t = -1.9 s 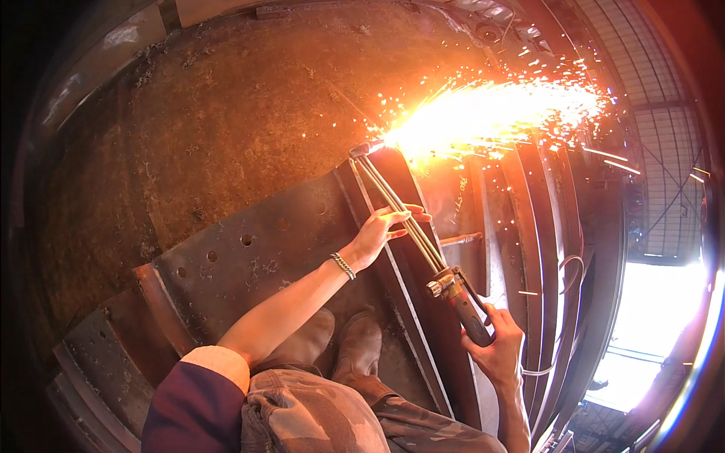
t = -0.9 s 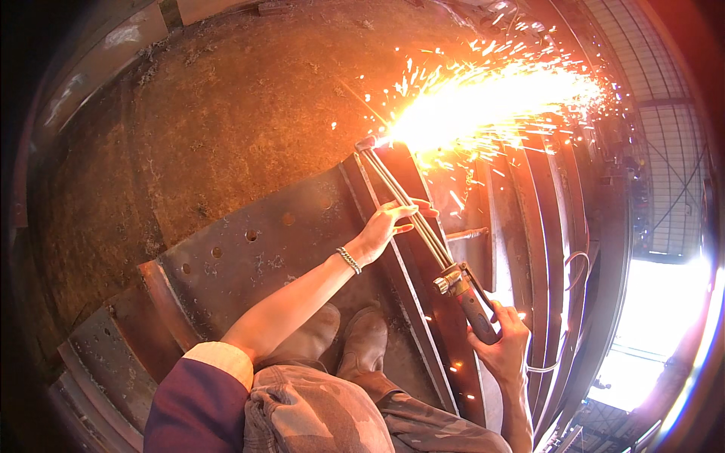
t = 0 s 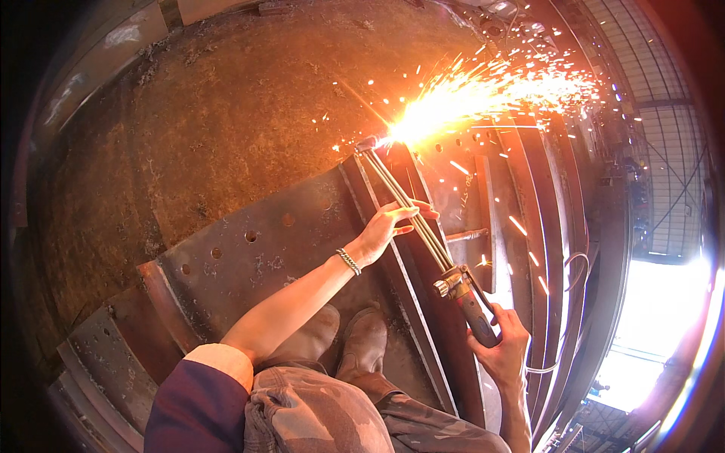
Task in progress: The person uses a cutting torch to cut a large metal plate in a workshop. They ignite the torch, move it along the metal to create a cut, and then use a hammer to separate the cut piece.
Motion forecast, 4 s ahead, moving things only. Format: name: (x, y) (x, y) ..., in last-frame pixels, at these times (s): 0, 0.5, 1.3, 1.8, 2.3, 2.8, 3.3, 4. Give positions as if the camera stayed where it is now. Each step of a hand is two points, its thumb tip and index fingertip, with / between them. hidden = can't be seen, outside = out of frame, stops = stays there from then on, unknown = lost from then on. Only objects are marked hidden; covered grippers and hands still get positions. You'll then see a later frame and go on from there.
long metal cutting torch: (437, 250) (437, 250) (437, 251) (438, 251) (439, 251) (441, 251) (442, 248) (457, 229)
left hand: (414, 208)/(430, 208) (415, 207)/(430, 208) (416, 208)/(429, 208) (418, 207)/(433, 209) (418, 207)/(433, 209) (419, 208)/(433, 208) (423, 203)/(438, 205) (436, 189)/(456, 201)
right hand: (474, 332)/(491, 304) (474, 333)/(491, 302) (473, 335)/(492, 306) (475, 333)/(492, 305) (475, 334)/(493, 305) (474, 336)/(493, 307) (473, 336)/(495, 302) (504, 315)/(520, 280)

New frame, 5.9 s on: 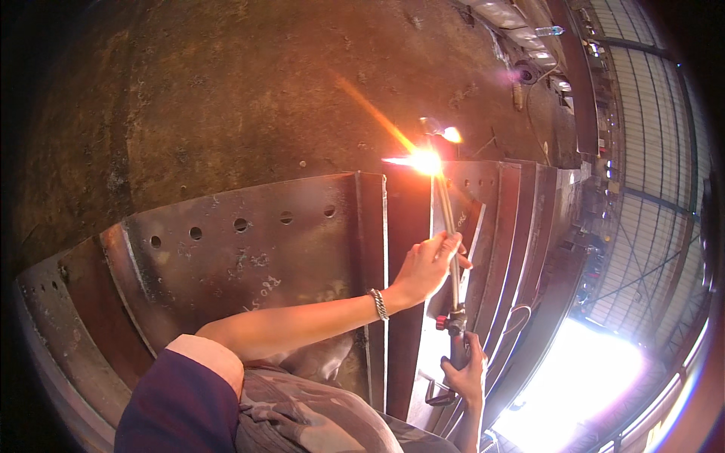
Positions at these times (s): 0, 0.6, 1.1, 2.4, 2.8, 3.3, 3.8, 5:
long metal cutting torch: (455, 281) (422, 269) (416, 272) stops
left hand: (456, 233)/(457, 250) (412, 221)/(424, 238) (406, 225)/(415, 241) (405, 227)/(415, 245) stops
right hand: (446, 358)/(461, 333) (430, 347)/(454, 320) (425, 349)/(447, 325) (422, 353)/(447, 329) (422, 351)/(447, 329) (424, 350)/(445, 331) stops

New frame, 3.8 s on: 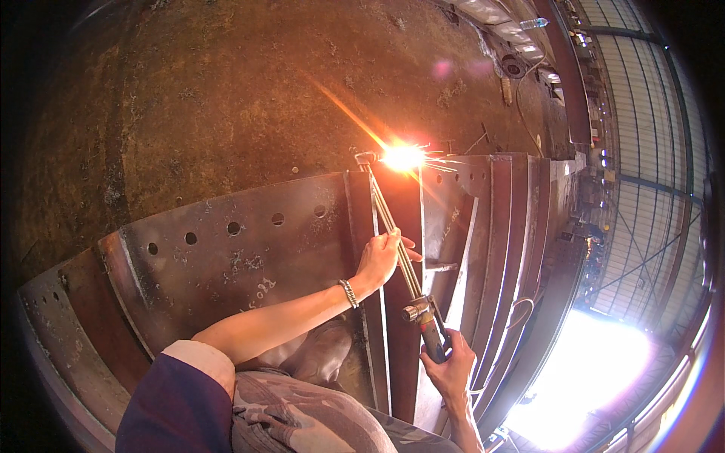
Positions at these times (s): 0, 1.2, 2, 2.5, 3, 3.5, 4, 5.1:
long metal cutting torch: (409, 276) (409, 277) (411, 277) (432, 275) (450, 270) (464, 276) (465, 227) (506, 299)
left hand: (397, 229)/(408, 245) (397, 230)/(408, 247) (398, 228)/(409, 246) (420, 224)/(436, 244) (444, 217)/(454, 238) (418, 250)/(409, 253) (400, 260)/(395, 259) (382, 267)/(365, 262)
right hand: (423, 350)/(443, 331) (422, 352)/(443, 333) (423, 351)/(444, 331) (445, 354)/(474, 324) (451, 345)/(479, 323) (462, 336)/(483, 323) (470, 294)/(493, 275) (530, 358)/(543, 336)

